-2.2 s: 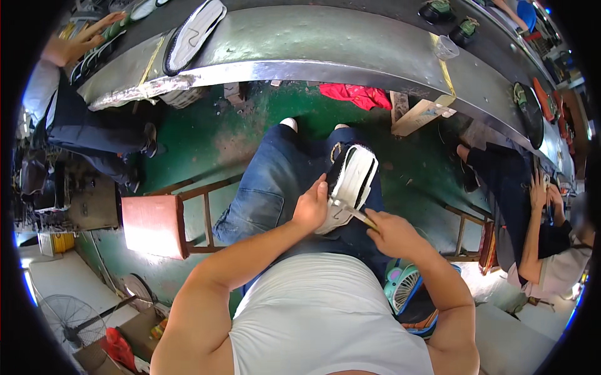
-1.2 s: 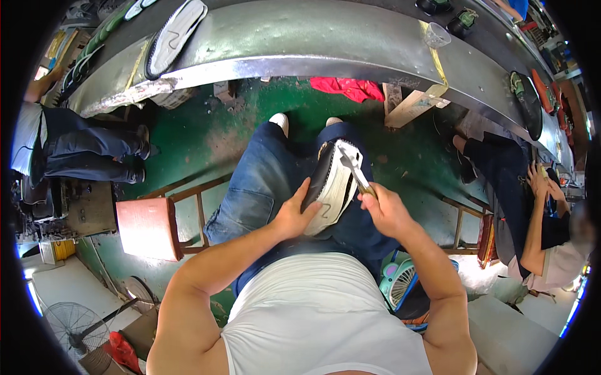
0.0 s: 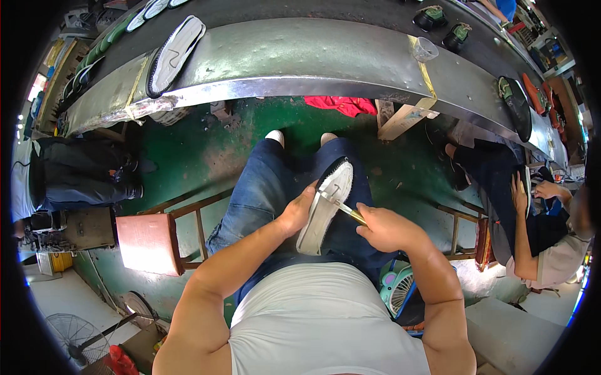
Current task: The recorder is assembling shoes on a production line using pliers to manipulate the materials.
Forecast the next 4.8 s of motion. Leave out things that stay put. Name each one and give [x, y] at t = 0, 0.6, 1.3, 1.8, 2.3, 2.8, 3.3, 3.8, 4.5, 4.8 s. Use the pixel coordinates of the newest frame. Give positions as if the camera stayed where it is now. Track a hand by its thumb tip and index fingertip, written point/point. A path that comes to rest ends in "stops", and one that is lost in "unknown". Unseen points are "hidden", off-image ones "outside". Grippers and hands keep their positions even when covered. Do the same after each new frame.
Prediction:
metal lasting pliers: [346, 208] [344, 197] [352, 184] [346, 233] [341, 231] [333, 233] [345, 241] [337, 177] [351, 185] [354, 185]
black shoe on green last, white insole: [325, 204] [323, 199] [327, 201] [322, 203] [332, 198] [334, 197] [326, 197] [320, 204] outside outside
left hand: [311, 186]/[325, 183] [323, 191]/[314, 172] [326, 196]/[329, 177] [327, 195]/[326, 185] [331, 191]/[329, 175] [314, 209]/[309, 195] [313, 218]/[305, 203] [317, 181]/[316, 178] outside [284, 6]/[279, 2]
right hand: [359, 230]/[361, 211] [346, 214]/[350, 206] [354, 188]/[353, 203] [357, 249]/[355, 234] [348, 247]/[349, 236] [350, 249]/[348, 240] [359, 253]/[359, 249] [344, 192]/[343, 200] [357, 192]/[346, 200] [359, 193]/[348, 200]

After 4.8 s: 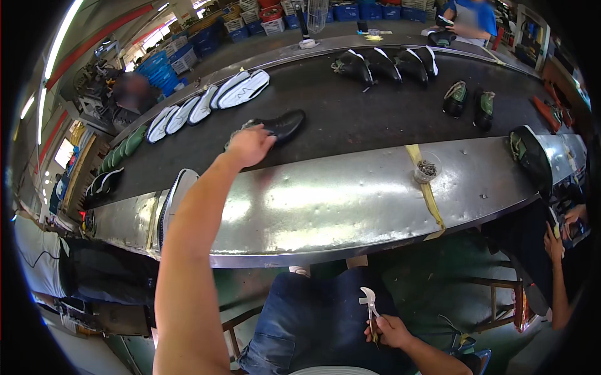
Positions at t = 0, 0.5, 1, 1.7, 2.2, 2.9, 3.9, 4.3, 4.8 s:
metal lasting pliers: [372, 311] [367, 309] [370, 321] [330, 352] [330, 342] [330, 330] [337, 315] [363, 333] [357, 353]
black shoe on green last, white insole: [272, 130] [260, 159] stops
black shoe on green last, white insole: [177, 202] [183, 218] [294, 352] [299, 364] [302, 360] [302, 358] [314, 359] [329, 345] [349, 337]
left hand: [267, 143]/[263, 135] [199, 190]/[192, 174] [294, 328]/[284, 296] [299, 335]/[298, 310] [307, 332]/[300, 305] [302, 326]/[299, 306] [318, 359]/[309, 334] [314, 351]/[326, 328] [338, 356]/[331, 324]
right hand: [377, 319]/[367, 325] [373, 317]/[363, 323] [368, 339]/[367, 336] [332, 369]/[328, 365] [337, 360]/[337, 355] [337, 346]/[339, 337] [330, 345]/[339, 328] [351, 347]/[359, 333] [370, 365]/[371, 350]

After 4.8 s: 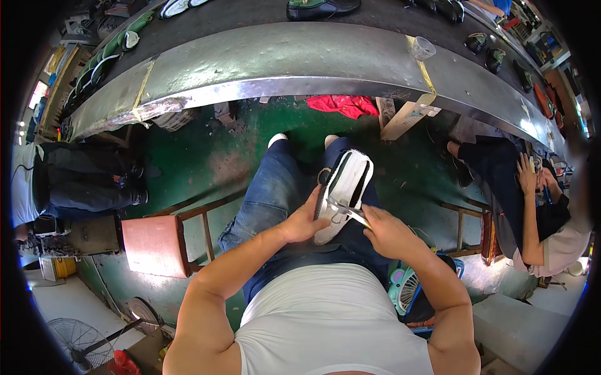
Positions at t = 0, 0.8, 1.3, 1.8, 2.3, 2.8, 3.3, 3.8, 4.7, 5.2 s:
metal lasting pliers: [351, 212] [349, 195] [352, 183] [350, 206] [375, 205] [346, 203] [337, 205] [364, 200] [355, 229] [326, 229]
black shoe on green last, white insole: [343, 194] [336, 194] [337, 195] [335, 194] [328, 185] [329, 200] [325, 199] [328, 199] [335, 197] [317, 188]
left hand: [327, 223]/[320, 186] [323, 192]/[322, 172] [336, 209]/[340, 184] [317, 225]/[311, 182] [345, 148]/[335, 139] [317, 178]/[320, 174] [320, 178]/[313, 170] [332, 178]/[321, 170] [340, 182]/[325, 167] [322, 195]/[311, 174]
right hand: [364, 228]/[365, 210] [357, 206]/[363, 198] [357, 194]/[362, 190] [354, 220]/[356, 215] [370, 221]/[370, 214] [362, 216]/[363, 200] [340, 217]/[344, 215] [369, 210]/[361, 212] [363, 235]/[366, 226] [357, 243]/[361, 240]

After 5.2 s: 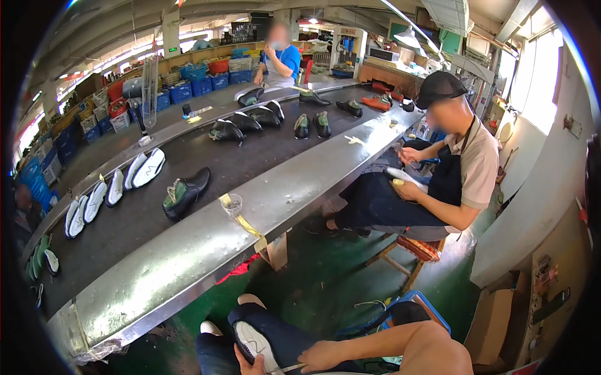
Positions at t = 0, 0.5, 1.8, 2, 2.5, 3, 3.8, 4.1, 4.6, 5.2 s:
metal lasting pliers: [291, 367] [275, 345] [307, 354] [307, 354] [307, 354] [307, 354] [307, 354] [307, 354] [307, 354] [294, 369]
black shoe on green last, white insole: [255, 349] [255, 350] [177, 313] [177, 311] [172, 297] [159, 202] [184, 187] stops
black shoe with white insole: [79, 217] [79, 217] [79, 217] [79, 217] [79, 217] [79, 217] [79, 217] [88, 218] [102, 219] [118, 291]
black shoe with white insole: [71, 215] [71, 215] [71, 215] [71, 215] [71, 215] [71, 215] [71, 215] [79, 218] [89, 222] [94, 290]
left hand: [258, 354]/[240, 345] [269, 366]/[239, 354] [159, 321]/[179, 308] [161, 321]/[181, 308] [153, 303]/[169, 288] [136, 199]/[148, 207] [79, 230]/[75, 236] unknown
right hand: [306, 368]/[310, 363] [287, 353]/[298, 354] [208, 344]/[190, 339] [210, 343]/[194, 343] [222, 310]/[211, 295] [224, 262]/[216, 249] [231, 267]/[222, 255] [242, 260]/[231, 248] [233, 261]/[224, 247] [305, 366]/[296, 354]

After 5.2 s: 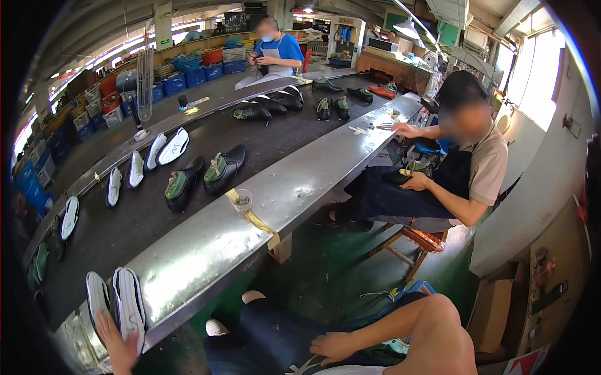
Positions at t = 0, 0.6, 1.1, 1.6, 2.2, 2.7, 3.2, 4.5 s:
metal lasting pliers: [308, 364] [304, 350] [299, 339] [288, 339] [282, 338] [282, 318] [305, 320] [302, 325]
black shoe with white insole: [130, 307] [168, 358] outside [265, 373] [267, 374] [272, 363] [277, 355] [276, 348]
black shoe with white insole: [100, 304] [106, 317] stops
left hand: [125, 329]/[102, 312] [146, 329]/[138, 321] [247, 364]/[230, 347] [249, 356]/[233, 341] [240, 351]/[232, 340] [260, 353]/[246, 342] [274, 368]/[267, 347] [280, 357]/[265, 342]
right hand: [324, 362]/[315, 350] [331, 360]/[316, 355] [309, 370]/[303, 366] [289, 363]/[289, 366] [300, 353]/[293, 347] [287, 353]/[289, 344] [301, 346]/[296, 334] [312, 343]/[305, 335]

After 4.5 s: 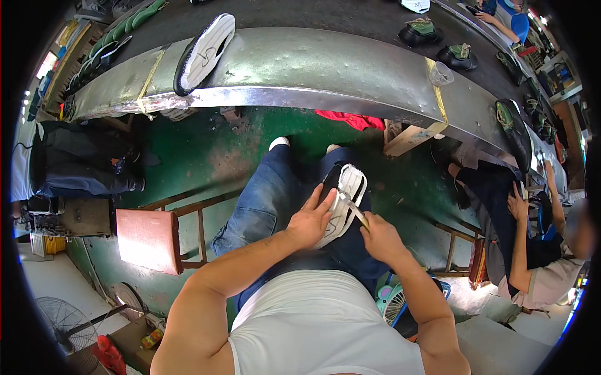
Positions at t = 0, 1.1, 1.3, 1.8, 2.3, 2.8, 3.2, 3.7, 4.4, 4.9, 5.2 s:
metal lasting pliers: [355, 209] [354, 206] [382, 210] [363, 220] [349, 218] [351, 216] [346, 217] [353, 194] [337, 245] [324, 244] [339, 255]
black shoe with white insole: [339, 203] [335, 207] [337, 197] [331, 213] [333, 216] stops
left hand: [329, 214]/[333, 190] [323, 236]/[314, 197] [307, 224]/[319, 179] [329, 213]/[327, 200] [318, 206]/[321, 199] [331, 205]/[328, 187] [328, 208]/[336, 186] [332, 211]/[339, 190] [337, 211]/[335, 201] [333, 211]/[330, 200] [332, 217]/[325, 195]
right hand: [365, 230]/[368, 219] [362, 222]/[362, 225] [371, 230]/[370, 224] [368, 242]/[368, 227] [362, 240]/[367, 234] [359, 237]/[359, 221] [344, 238]/[336, 237] [361, 207]/[360, 218] [356, 262]/[356, 243] [347, 260]/[346, 245] [353, 270]/[352, 261]

